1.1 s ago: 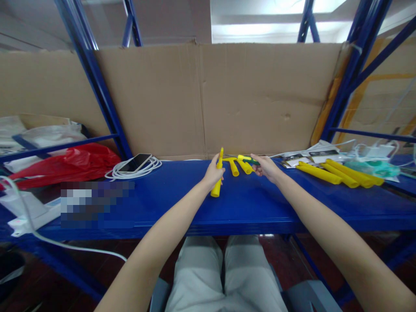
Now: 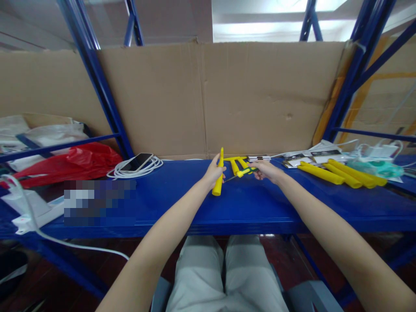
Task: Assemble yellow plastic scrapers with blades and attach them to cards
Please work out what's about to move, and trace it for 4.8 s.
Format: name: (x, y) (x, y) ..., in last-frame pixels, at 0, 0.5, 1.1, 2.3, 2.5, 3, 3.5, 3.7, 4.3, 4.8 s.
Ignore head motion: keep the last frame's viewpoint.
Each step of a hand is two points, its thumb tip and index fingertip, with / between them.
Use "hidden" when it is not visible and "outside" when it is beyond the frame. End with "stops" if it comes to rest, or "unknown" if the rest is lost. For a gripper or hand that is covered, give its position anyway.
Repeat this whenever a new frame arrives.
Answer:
yellow plastic scraper: (219, 174) (220, 175) (228, 177) (217, 176) stops
green and yellow screwdriver: (244, 172) (244, 177) (245, 178) (245, 178) (245, 178) (253, 176) stops
left hand: (226, 168)/(220, 153) (226, 171)/(220, 156) (233, 176)/(224, 160) (220, 173)/(217, 164) (220, 173)/(216, 164) (220, 172)/(217, 163) (220, 169)/(224, 166) (216, 165)/(220, 163) (206, 163)/(211, 163) (203, 165)/(210, 162)
right hand: (247, 165)/(251, 168) (247, 179)/(249, 176) (249, 173)/(253, 176) (250, 172)/(253, 176) (247, 177)/(248, 177) (256, 177)/(258, 176) (260, 164)/(261, 168) (266, 160)/(265, 164) (270, 156)/(272, 156) (261, 158)/(269, 155)

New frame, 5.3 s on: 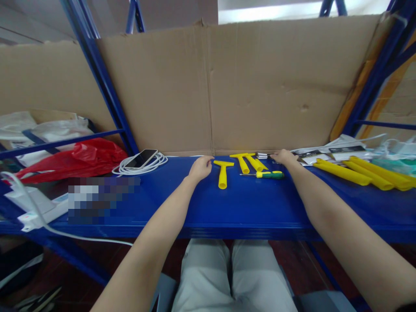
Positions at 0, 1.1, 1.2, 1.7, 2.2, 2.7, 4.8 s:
yellow plastic scraper: (223, 173) (223, 173) (223, 173) (222, 173) (215, 170) (204, 161) hidden
black and white packaging card: (267, 156) (272, 144) (273, 143) (266, 144) (259, 146) (246, 150) (240, 154)
left hand: (209, 162)/(215, 158) (213, 164)/(217, 159) (216, 163)/(217, 158) (227, 174)/(219, 166) (220, 172)/(221, 171) (202, 154)/(205, 152) unknown

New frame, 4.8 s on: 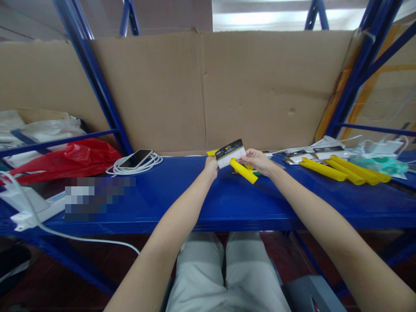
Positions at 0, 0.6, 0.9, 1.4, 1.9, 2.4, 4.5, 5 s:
yellow plastic scraper: hidden (247, 171) (251, 171) (253, 173) (248, 176) (250, 180) (319, 167) (322, 169)
black and white packaging card: (230, 153) (234, 151) (234, 153) (232, 159) (229, 160) (226, 163) (298, 156) (298, 157)
right hand: (238, 157)/(244, 155) (241, 155)/(245, 154) (243, 155)/(245, 153) (241, 159)/(241, 157) (235, 164)/(239, 154) (233, 171)/(234, 167) (307, 157)/(302, 154) (247, 163)/(241, 160)

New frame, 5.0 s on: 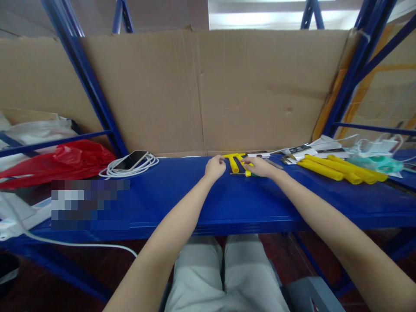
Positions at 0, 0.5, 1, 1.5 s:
yellow plastic scraper: (233, 164) (230, 163) (224, 164) (222, 168)
left hand: (221, 163)/(225, 159) (228, 171)/(231, 166) (219, 168)/(218, 166) (223, 171)/(227, 164)
right hand: (245, 163)/(239, 161) (238, 171)/(229, 168) (242, 168)/(238, 171) (253, 164)/(252, 168)

